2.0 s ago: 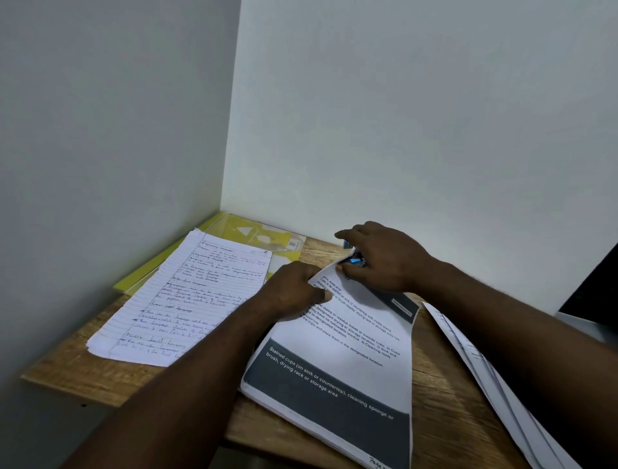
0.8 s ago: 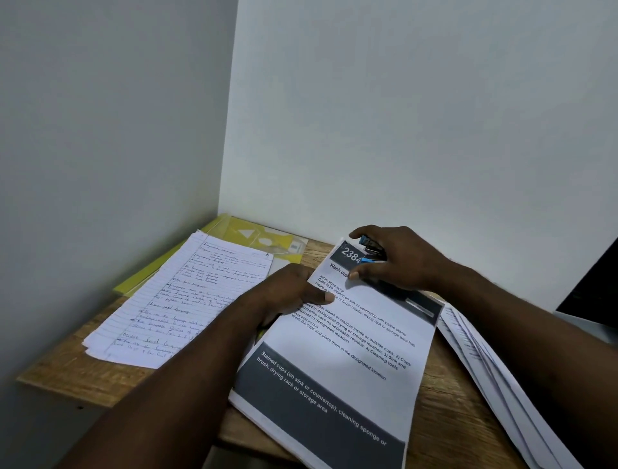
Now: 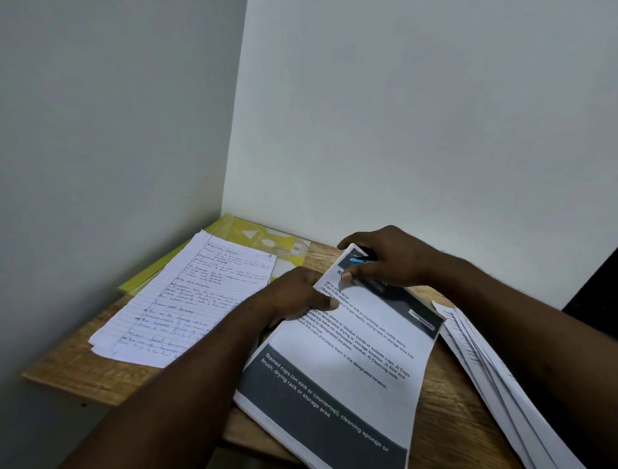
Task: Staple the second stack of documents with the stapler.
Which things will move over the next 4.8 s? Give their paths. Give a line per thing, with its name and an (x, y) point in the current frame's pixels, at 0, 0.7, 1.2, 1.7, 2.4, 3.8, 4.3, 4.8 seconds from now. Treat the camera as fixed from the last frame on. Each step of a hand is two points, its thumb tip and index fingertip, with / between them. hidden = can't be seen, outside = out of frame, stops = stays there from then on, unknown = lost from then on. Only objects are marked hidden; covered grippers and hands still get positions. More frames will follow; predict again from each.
small blue and silver stapler: (362, 256) (362, 255) (359, 259) (349, 266) (347, 270) (351, 259) (349, 261) (349, 272)
document stack with dark gray bands, headed 2384: (343, 354) (342, 355) (338, 355) (337, 359) (336, 369) (338, 357) stops
left hand: (340, 309)/(339, 299) (338, 307)/(335, 297) (339, 300)/(338, 284) (351, 287)/(346, 250) (357, 288)/(345, 259) (337, 274)/(347, 269) (340, 268)/(348, 264) (334, 262)/(333, 273)
right hand: (342, 271)/(339, 244) (343, 274)/(348, 257) (337, 272)/(346, 257) (334, 275)/(329, 263) (334, 276)/(333, 269) (328, 264)/(341, 252) (337, 269)/(337, 254) (337, 276)/(326, 252)

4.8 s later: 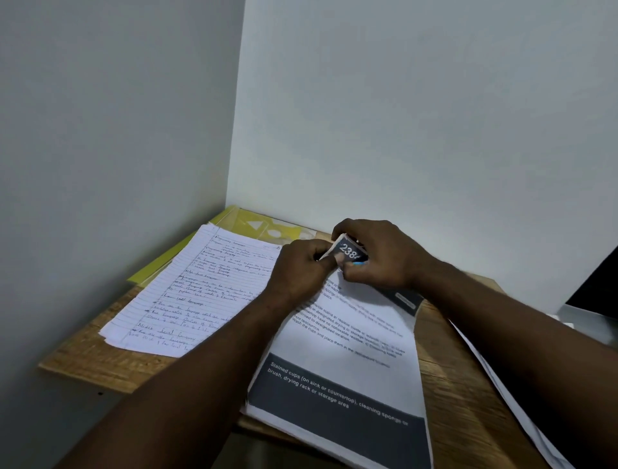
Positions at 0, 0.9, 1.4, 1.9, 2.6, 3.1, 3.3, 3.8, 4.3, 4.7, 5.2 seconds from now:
small blue and silver stapler: (358, 261) (402, 267) (423, 270) (414, 289) (469, 279) (437, 274) (434, 275) (415, 287) (433, 281) (386, 268) (294, 288)
document stack with dark gray bands, headed 2384: (346, 343) (345, 338) (337, 339) (337, 315) (382, 272) (376, 216) (373, 216) (370, 226) (391, 219) (327, 226) (222, 277)
left hand: (342, 252)/(341, 263) (343, 250)/(331, 265) (332, 253)/(329, 262) (303, 241)/(306, 242) (334, 278)/(339, 254) (337, 259)/(338, 239) (342, 270)/(340, 245) (327, 284)/(327, 270) (327, 265)/(335, 245) (266, 268)/(268, 235) (125, 324)/(143, 280)
right hand: (346, 266)/(334, 242) (409, 248)/(406, 255) (420, 264)/(419, 267) (384, 300)/(392, 275) (434, 263)/(442, 260) (406, 261)/(412, 254) (406, 263)/(412, 250) (396, 280)/(400, 273) (405, 278)/(410, 270) (351, 276)/(353, 264) (258, 304)/(272, 309)

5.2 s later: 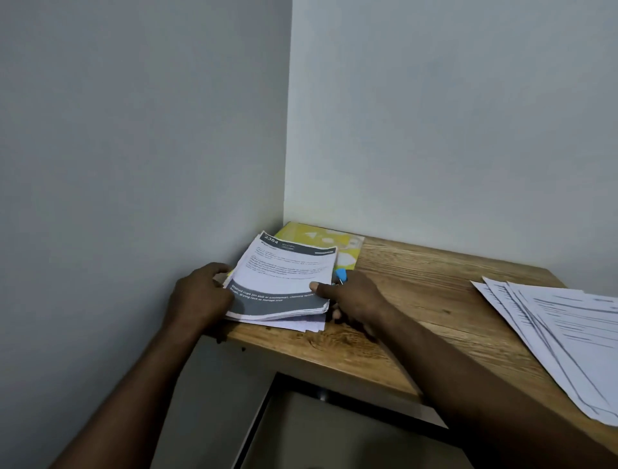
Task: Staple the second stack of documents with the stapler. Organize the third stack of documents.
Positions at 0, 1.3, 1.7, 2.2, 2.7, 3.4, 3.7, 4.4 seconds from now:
small blue and silver stapler: (340, 277) (341, 287) (348, 265) (297, 270) (291, 282) stops
stack of white printed pages: (560, 338) (560, 338) (560, 338) (560, 338) (560, 338) outside outside (566, 352)
white printed sheet: (584, 343) (584, 343) (584, 343) (584, 343) (584, 343) (584, 343) outside (565, 354)
left hand: (225, 298)/(233, 271) (243, 291)/(237, 289) (259, 291)/(261, 281) (276, 288)/(271, 284) (368, 287)/(368, 274) (572, 338)/(549, 326) (580, 337)/(556, 312) (513, 323)/(505, 294)
right hand: (313, 284)/(324, 290) (322, 296)/(343, 304) (329, 279)/(346, 262) (289, 281)/(308, 262) (384, 280)/(390, 275) outside outside (586, 339)/(594, 334)

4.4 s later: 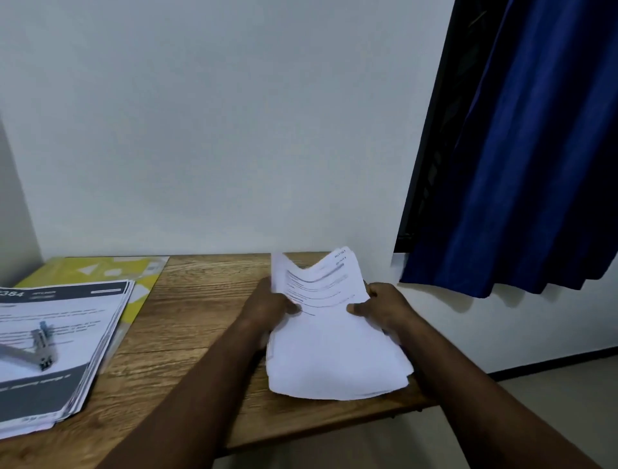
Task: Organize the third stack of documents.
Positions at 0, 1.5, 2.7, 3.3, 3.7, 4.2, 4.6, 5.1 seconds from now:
stack of white printed pages: (328, 329) (202, 317) (196, 320) (189, 326) (189, 325) (190, 316) (176, 290) (176, 291)
white printed sheet: (333, 329) (275, 296) (268, 301) (259, 322) (258, 318) (265, 316) (292, 318) (286, 324)
white printed sheet: hidden (212, 326) (204, 327) (196, 333) (196, 331) (196, 320) (183, 291) (182, 284)
left hand: (296, 314)/(291, 287) (180, 288)/(182, 272) (186, 283)/(185, 271) (191, 296)/(201, 287) (190, 295)/(195, 281) (176, 292)/(178, 275) (139, 277)/(135, 258) (137, 270)/(129, 252)
right hand: (349, 307)/(355, 301) (310, 276)/(312, 267) (302, 279)/(305, 268) (288, 292)/(291, 282) (290, 290)/(294, 281) (294, 289)/(306, 278) (314, 295)/(328, 280) (316, 285)/(339, 269)

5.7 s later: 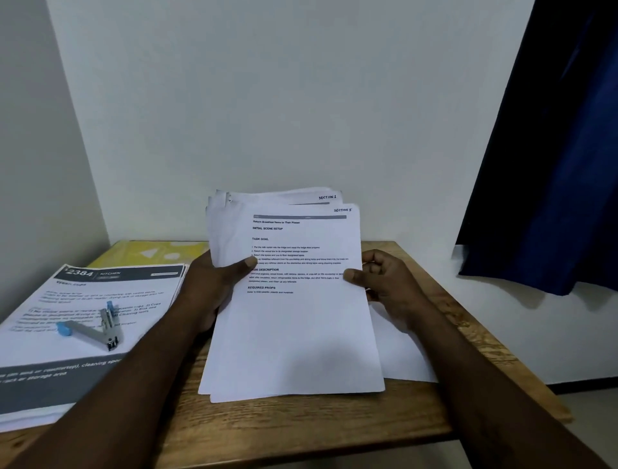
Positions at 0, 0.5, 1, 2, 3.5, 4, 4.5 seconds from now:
stack of white printed pages: (280, 295) (254, 288) (224, 273) (243, 287) (243, 298) (246, 301) (299, 307)
white printed sheet: (297, 295) (369, 276) (373, 304) (365, 310) (363, 319) (366, 325) (379, 357)
white printed sheet: hidden (257, 290) (227, 275) (245, 289) (245, 301) (248, 304) (301, 310)
left hand: (255, 262)/(249, 248) (221, 246)/(211, 248) (186, 240)/(174, 243) (208, 252)/(200, 247) (213, 259)/(209, 257) (217, 262)/(213, 256) (264, 260)/(263, 258)
right hand: (346, 275)/(353, 268) (415, 250)/(419, 248) (404, 275)/(410, 269) (402, 281)/(401, 269) (392, 276)/(405, 281) (390, 296)/(406, 287) (368, 272)/(373, 270)

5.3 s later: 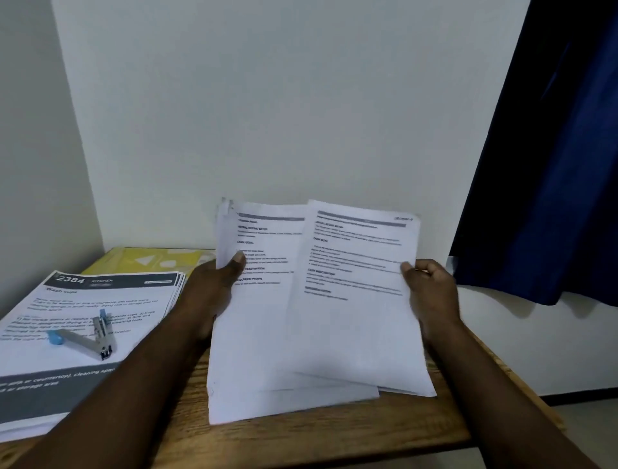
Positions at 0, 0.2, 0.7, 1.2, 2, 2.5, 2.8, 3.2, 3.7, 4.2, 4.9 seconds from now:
stack of white printed pages: (266, 309) (260, 298) (256, 302) (257, 305) (222, 279) (225, 279) (197, 269) (202, 269) (230, 262) (246, 265) (311, 315)
white printed sheet: (357, 293) (379, 274) (416, 268) (399, 278) (358, 340) (355, 328) (354, 326) (353, 326) (363, 334) stops
left hand: (243, 249)/(248, 262) (217, 246)/(218, 256) (216, 255)/(217, 268) (218, 259)/(217, 272) (177, 245)/(174, 256) (175, 245)/(173, 256) (142, 244)/(137, 259) (149, 239)/(145, 253) (170, 228)/(172, 237) (185, 231)/(185, 235) (268, 262)/(276, 267)
right hand: (403, 263)/(406, 269) (431, 263)/(430, 268) (469, 271)/(468, 275) (454, 277)/(458, 281) (381, 302)/(397, 292) (391, 292)/(402, 296) (388, 292)/(400, 299) (389, 292)/(407, 301) (380, 275)/(387, 281) (366, 294)/(374, 302) (355, 300)/(360, 286)

